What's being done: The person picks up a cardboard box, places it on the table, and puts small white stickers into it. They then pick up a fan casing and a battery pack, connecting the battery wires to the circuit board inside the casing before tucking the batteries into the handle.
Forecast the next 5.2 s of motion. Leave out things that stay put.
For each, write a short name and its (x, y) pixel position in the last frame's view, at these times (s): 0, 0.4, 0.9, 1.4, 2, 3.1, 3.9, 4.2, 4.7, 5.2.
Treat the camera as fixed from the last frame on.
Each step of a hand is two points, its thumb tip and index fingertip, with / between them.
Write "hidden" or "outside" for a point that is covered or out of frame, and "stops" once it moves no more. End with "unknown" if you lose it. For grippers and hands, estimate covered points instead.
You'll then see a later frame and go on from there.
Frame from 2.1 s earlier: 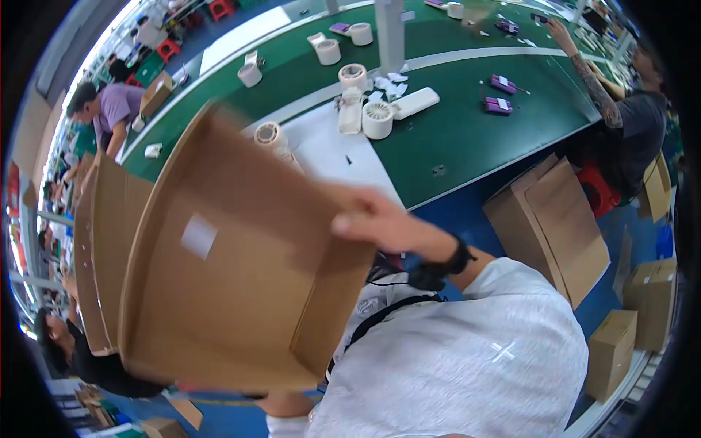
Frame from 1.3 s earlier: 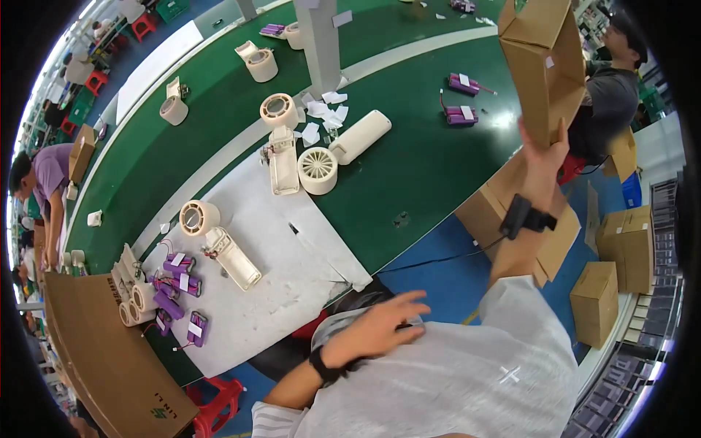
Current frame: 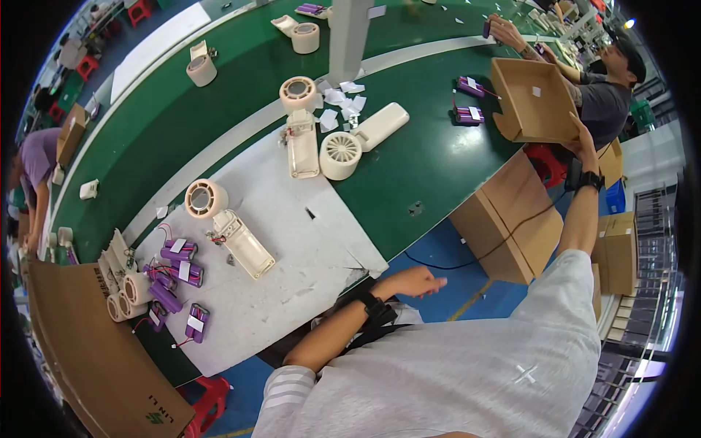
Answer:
shallow cardboard box: (535, 101) (510, 114) (489, 126) (466, 115) stops
cream fan casing with grille: (361, 140) (361, 140) (361, 140) (361, 140) (361, 140) (361, 140) (361, 140) (356, 142) (291, 117) (250, 156)
open cream fan casing: (300, 126) (300, 126) (300, 126) (300, 126) (300, 126) (300, 126) (300, 126) (300, 126) (300, 126) (227, 140)
pair of purple battery packs: (469, 101) (443, 102) (416, 110) (399, 114) stops
bunch of purple battery packs: hidden hidden (458, 57) (458, 57) (467, 53) outside (268, 226) stops
left hand: (443, 272)/(430, 286) (366, 288)/(370, 293) (261, 326)/(260, 322) (259, 344)/(252, 338) unknown
right hand: (573, 114)/(566, 115) (535, 108)/(531, 112) (516, 111)/(511, 114) (460, 56)/(469, 43) (460, 62)/(464, 60) outside (309, 135)/(288, 109) (380, 130)/(355, 120) (292, 140)/(311, 112) (268, 165)/(273, 131)

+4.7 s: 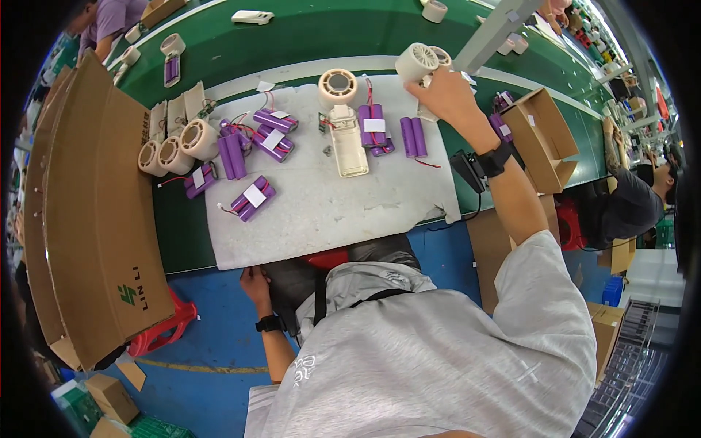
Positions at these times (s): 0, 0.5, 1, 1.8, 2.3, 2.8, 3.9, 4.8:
white sticker scraps: (467, 80) (467, 80) (467, 80) (449, 77) (451, 72) (458, 85) hidden (537, 133)
cream fan casing with grille: (423, 71) (380, 80) (395, 97) stops
open cream fan casing: (435, 74) (369, 58) stops
left hand: (253, 261)/(260, 265) (253, 261)/(260, 267) (251, 262)/(259, 270) (254, 260)/(247, 258) (254, 259)/(248, 259) (257, 259)/(251, 259) (259, 264)/(254, 262) (248, 260)/(239, 256)
right hand: (413, 89)/(431, 78) (387, 96)/(400, 75) (413, 99)/(417, 80) (412, 79)/(442, 62) (430, 78)/(440, 71) (456, 81)/(459, 83) (448, 74)/(452, 64) (440, 118)/(447, 110)

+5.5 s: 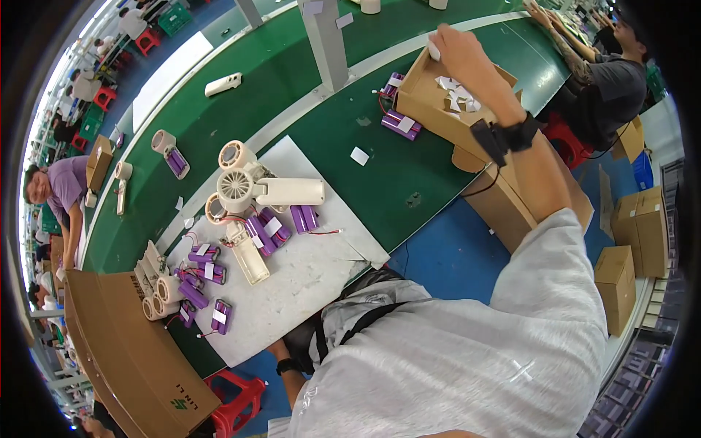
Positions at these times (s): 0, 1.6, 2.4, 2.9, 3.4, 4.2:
shallow cardboard box: (451, 101) (479, 83) (400, 96) stops
white sticker scraps: (458, 96) (475, 74) (398, 94) stops
pair of purple battery packs: (398, 107) (398, 107) (398, 107) (398, 107) (361, 147) (348, 141)
purple battery pack: hidden hidden hidden (500, 61) (479, 77) (364, 169)
left hand: (270, 324)/(262, 322) (288, 337)/(282, 333) (287, 350)/(280, 345) (335, 304)/(325, 256) (371, 176)/(365, 139) (352, 140)/(350, 138)
right hand: (422, 50)/(433, 47) (460, 93)/(471, 93) (457, 52)/(453, 29) (500, 66)/(504, 57) (498, 77)/(474, 64) (356, 141)/(347, 137)

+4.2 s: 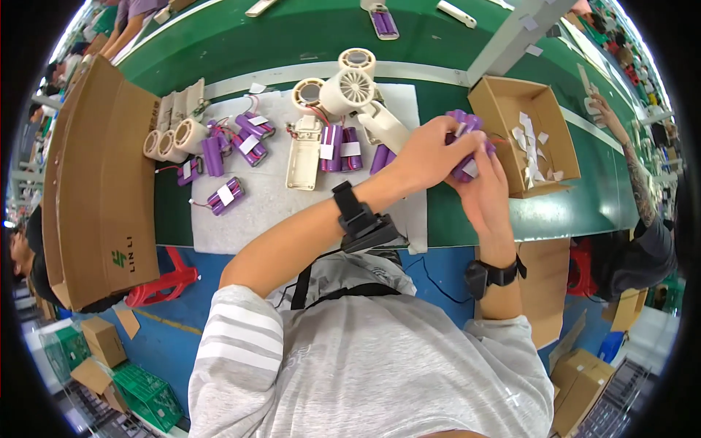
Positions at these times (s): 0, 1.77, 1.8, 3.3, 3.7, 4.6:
shallow cardboard box: (525, 135) (515, 130) (516, 130) (341, 228) (201, 266) (248, 266)
white sticker scraps: (532, 150) (529, 166) (530, 165) (384, 333) (267, 306) (272, 278)
pair of purple battery packs: (466, 134) (436, 119) stops
left hand: (480, 138)/(470, 133) (512, 197)/(510, 172) (512, 197)/(509, 172) (293, 426)/(244, 421) (235, 394)/(210, 392) (245, 324)/(235, 319)
right hand: (483, 142)/(471, 131) (576, 164)/(564, 166) (577, 165)/(564, 167) (549, 188)/(532, 166) (253, 55)/(252, 82) (250, 248)/(257, 246)

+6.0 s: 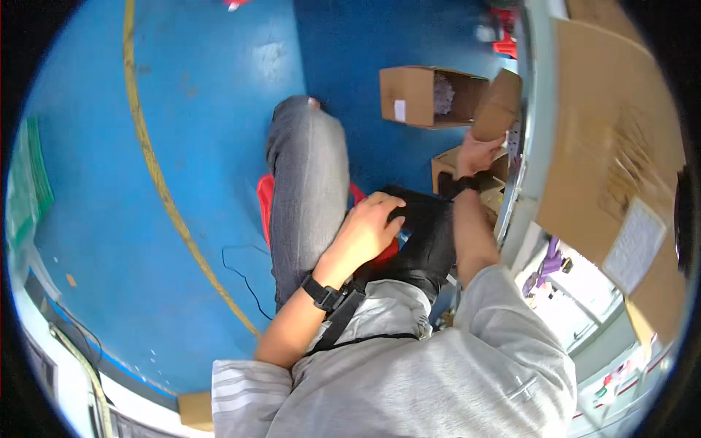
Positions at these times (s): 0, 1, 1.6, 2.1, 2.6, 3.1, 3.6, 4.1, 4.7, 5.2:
shallow cardboard box: (496, 106) (501, 372) (489, 361) (480, 364) (482, 355) (490, 355) stops
left hand: (399, 223)/(400, 205) (478, 397)/(531, 359) (474, 381)/(499, 356) (468, 374)/(487, 353) (472, 366)/(485, 342) (481, 371)/(497, 349) (518, 335)/(525, 331) (496, 327)/(513, 324) (492, 321)/(512, 314) (501, 316)/(513, 307)
right hand: (468, 131)/(504, 136) (453, 407)/(482, 375) (477, 365)/(474, 354) (470, 371)/(464, 363) (477, 359)/(469, 354) (478, 371)/(475, 366) (453, 362)/(456, 361) (501, 361)/(507, 358) (507, 325)/(512, 321) (512, 326)/(509, 323)

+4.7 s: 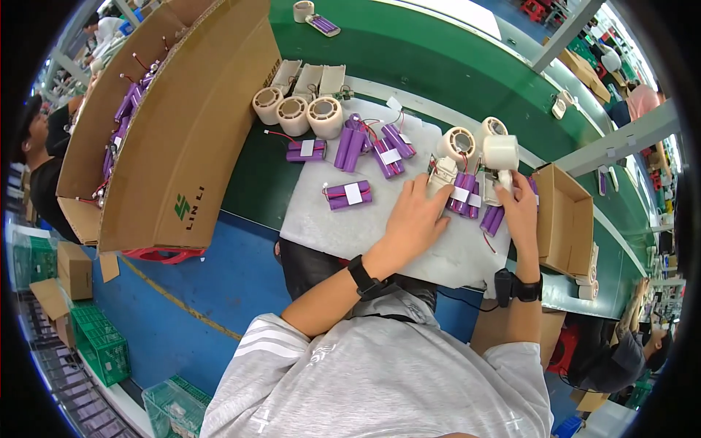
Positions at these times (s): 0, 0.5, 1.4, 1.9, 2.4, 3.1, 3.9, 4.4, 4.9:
cream fan casing with grille: (503, 166) (519, 173) (519, 180) stops
open cream fan casing with circuit board: (445, 171) (442, 166) (428, 176) (429, 177) (426, 186) (418, 191) (423, 198) stops
purple battery pack with red lead: (461, 193) (461, 193) (461, 192) (443, 199) (444, 202) (431, 214) (441, 212) (447, 210) (447, 214)
left hand: (443, 218)/(449, 186) (437, 205)/(435, 182) (411, 180)/(414, 163) (412, 191)/(412, 180) (411, 199)/(417, 186) (407, 206)/(410, 191) (419, 216)/(414, 207) (410, 202)/(409, 201) (407, 214)/(413, 191)
right hand: (500, 182)/(509, 168) (525, 167)/(528, 165) (457, 169)/(457, 167) (424, 193)/(425, 179) (424, 200)/(424, 192) (415, 212)/(416, 205) (426, 207)/(418, 170) (423, 208)/(421, 201) (426, 214)/(422, 206)

